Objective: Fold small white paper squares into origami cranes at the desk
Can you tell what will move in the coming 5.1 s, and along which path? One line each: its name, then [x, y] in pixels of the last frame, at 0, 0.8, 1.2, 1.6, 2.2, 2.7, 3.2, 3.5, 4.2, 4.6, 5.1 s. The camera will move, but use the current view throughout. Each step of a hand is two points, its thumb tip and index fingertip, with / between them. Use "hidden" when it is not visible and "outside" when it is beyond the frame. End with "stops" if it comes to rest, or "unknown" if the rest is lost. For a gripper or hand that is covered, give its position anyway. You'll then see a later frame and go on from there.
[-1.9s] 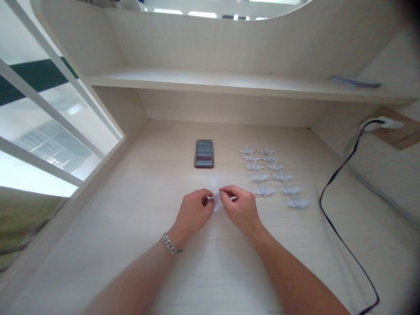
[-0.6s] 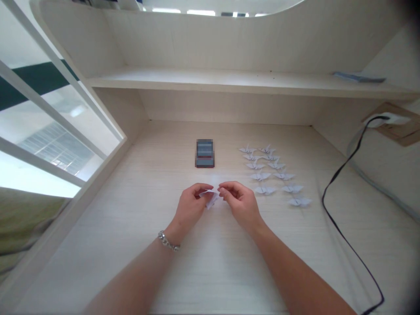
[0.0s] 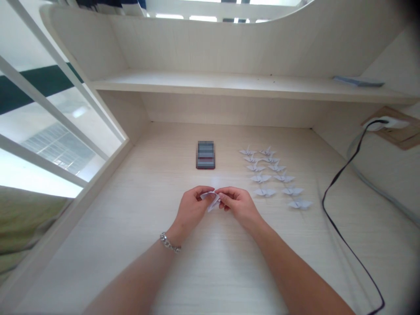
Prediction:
partly folded white origami paper: [213, 200] [213, 204] [216, 202] [214, 201] [213, 202] [214, 207] [216, 209] stops
left hand: [216, 194]/[215, 191] [217, 198]/[219, 195] [218, 197]/[220, 193] [219, 199]/[219, 194] [219, 199]/[220, 200] [221, 205]/[220, 211] [221, 206]/[220, 216] stops

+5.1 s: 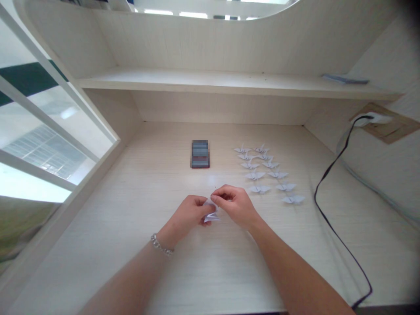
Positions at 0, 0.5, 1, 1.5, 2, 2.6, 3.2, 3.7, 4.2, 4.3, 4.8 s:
partly folded white origami paper: [211, 210] [210, 209] [208, 197] [208, 199] [207, 196] [207, 195] [206, 193] [205, 193] [206, 193] [206, 193] [207, 196]
left hand: [216, 208]/[215, 217] [215, 207]/[214, 216] [210, 195]/[211, 190] [208, 203]/[213, 191] [206, 201]/[209, 189] [208, 199]/[207, 187] [205, 197]/[204, 185] [205, 195]/[203, 184] [205, 197]/[204, 184] [206, 198]/[204, 184] [210, 197]/[211, 189]
right hand: [215, 199]/[211, 199] [215, 193]/[214, 194] [215, 193]/[213, 192] [214, 197]/[214, 193] [210, 197]/[211, 191] [211, 204]/[210, 190] [208, 202]/[209, 191] [209, 201]/[210, 189] [207, 205]/[208, 191] [207, 206]/[209, 191] [215, 196]/[212, 191]

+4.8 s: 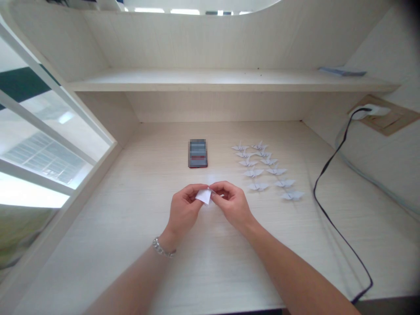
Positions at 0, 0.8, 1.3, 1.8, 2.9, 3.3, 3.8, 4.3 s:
left hand: [208, 196]/[209, 188] [209, 197]/[210, 191] [208, 192]/[207, 192] [208, 198]/[207, 192] [206, 198]/[205, 194] [208, 198]/[204, 193] stops

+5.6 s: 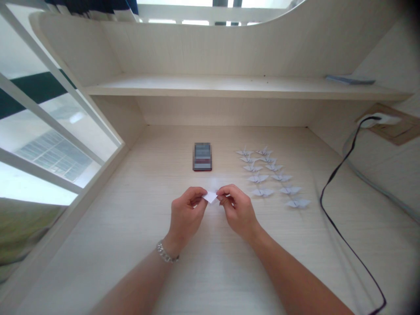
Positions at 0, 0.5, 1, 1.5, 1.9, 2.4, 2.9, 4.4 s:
partly folded white origami paper: [210, 197] [211, 196] [217, 198] [217, 200] [217, 200] [217, 201] [217, 201] [215, 205]
left hand: [207, 199]/[206, 194] [209, 197]/[208, 192] [210, 196]/[213, 193] [210, 196]/[213, 193] [212, 200]/[213, 194] [213, 199]/[215, 195] [212, 198]/[213, 195] [213, 200]/[212, 199]

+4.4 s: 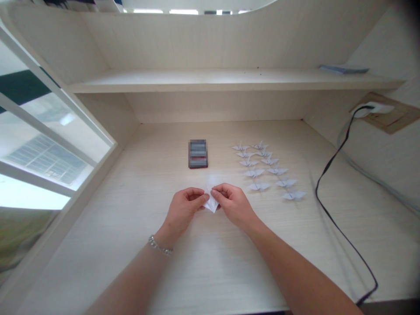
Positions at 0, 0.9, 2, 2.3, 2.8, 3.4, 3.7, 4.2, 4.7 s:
partly folded white origami paper: [211, 201] [210, 204] [213, 220] [212, 218] [213, 220] stops
left hand: [208, 197]/[208, 195] [210, 198]/[211, 197] [215, 217]/[214, 218] [215, 215]/[213, 216] [215, 217]/[212, 218] [215, 217]/[213, 218] [214, 219]/[212, 220] stops
right hand: [212, 193]/[209, 195] [212, 195]/[208, 197] [215, 198]/[214, 194] [214, 198]/[214, 190] [212, 201]/[212, 195] [211, 207]/[211, 197] [211, 208]/[213, 201] [221, 189]/[215, 187] [213, 204]/[213, 201]

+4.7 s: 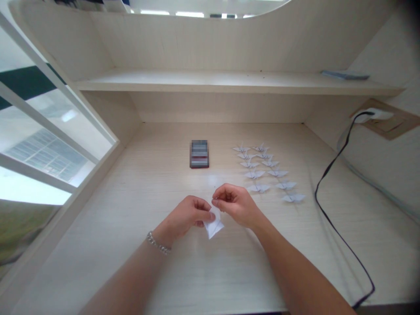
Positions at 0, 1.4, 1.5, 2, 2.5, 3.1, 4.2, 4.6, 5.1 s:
partly folded white origami paper: [213, 222] [213, 213] [211, 209] [211, 204] [212, 197] [211, 195] [212, 193] [212, 193] [211, 198]
left hand: [215, 220]/[213, 220] [214, 208]/[212, 211] [213, 203]/[212, 206] [211, 198]/[209, 194] [212, 198]/[210, 191] [214, 198]/[208, 189] [217, 206]/[213, 193] [218, 207]/[213, 193] [210, 196]/[209, 191]
right hand: [214, 203]/[214, 201] [214, 193]/[213, 196] [211, 199]/[212, 199] [210, 198]/[211, 199] [212, 195]/[211, 194] [214, 192]/[212, 192] [216, 189]/[214, 189] [215, 189]/[214, 189] [212, 195]/[211, 194]

